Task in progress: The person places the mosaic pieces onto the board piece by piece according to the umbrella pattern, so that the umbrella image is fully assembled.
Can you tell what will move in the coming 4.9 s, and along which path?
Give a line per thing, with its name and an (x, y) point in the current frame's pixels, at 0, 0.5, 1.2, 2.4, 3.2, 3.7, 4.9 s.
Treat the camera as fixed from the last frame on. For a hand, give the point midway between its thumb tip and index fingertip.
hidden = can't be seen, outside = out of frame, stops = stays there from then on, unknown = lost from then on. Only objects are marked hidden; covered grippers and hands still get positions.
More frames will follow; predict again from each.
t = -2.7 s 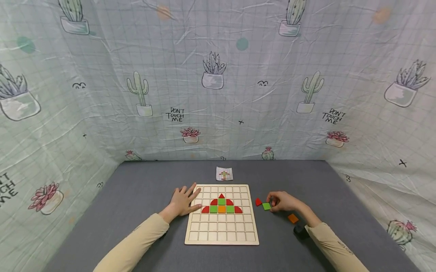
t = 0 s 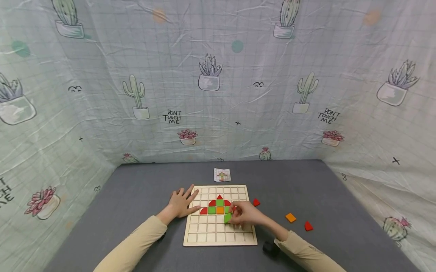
right hand: (229, 221) (224, 221) (222, 220) (223, 221) (244, 214) (266, 209) (293, 216)

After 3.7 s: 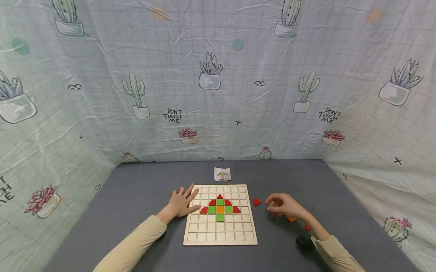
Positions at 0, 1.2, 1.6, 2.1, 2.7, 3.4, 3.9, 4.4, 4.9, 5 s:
orange square tile: (292, 219) (291, 217) (286, 214) (283, 211) (284, 211) (279, 210) (270, 212) (258, 213) (242, 216) (239, 219)
right hand: (266, 209) (293, 216) (288, 214) (286, 213) (285, 212) (281, 212) (272, 214) (259, 216) (244, 221) (241, 223)

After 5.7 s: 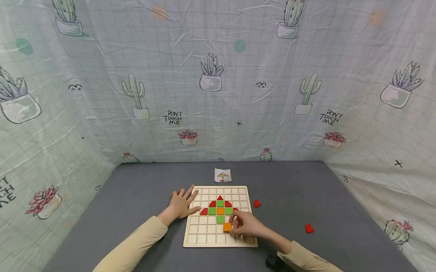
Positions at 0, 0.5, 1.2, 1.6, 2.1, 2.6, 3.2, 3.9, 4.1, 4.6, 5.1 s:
right hand: (229, 231) (224, 231) (223, 231) (224, 231) (224, 231) (227, 229) (237, 225) (254, 209) (255, 206) (256, 205) (259, 206)

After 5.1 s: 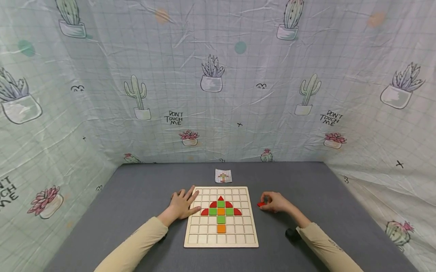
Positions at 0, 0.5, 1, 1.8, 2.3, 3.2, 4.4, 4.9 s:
red quarter-circle tile: (261, 204) (262, 207) (262, 207) (263, 209) (263, 208) (257, 210) (236, 231) (227, 239)
right hand: (260, 206) (260, 208) (260, 209) (262, 211) (262, 211) (255, 212) (232, 235) (223, 243)

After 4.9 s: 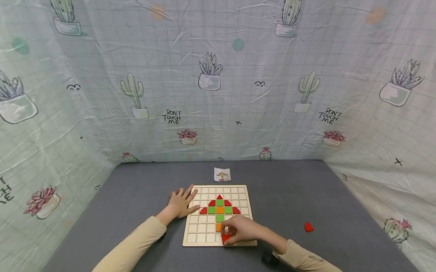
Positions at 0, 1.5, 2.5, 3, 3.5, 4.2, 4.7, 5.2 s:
right hand: (222, 242) (220, 238) (233, 229) (252, 225) (280, 222) (308, 225) (307, 228) (304, 228)

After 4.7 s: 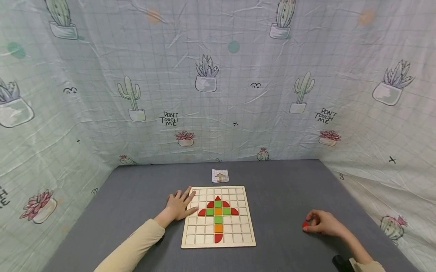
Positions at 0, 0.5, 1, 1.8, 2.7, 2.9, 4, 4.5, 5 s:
red quarter-circle tile: (306, 224) (302, 222) (301, 222) (298, 221) (275, 218) (268, 219) (227, 231) (214, 235) (210, 237)
right hand: (305, 227) (301, 227) (302, 227) (298, 226) (276, 222) (268, 223) (228, 235) (216, 239) (211, 240)

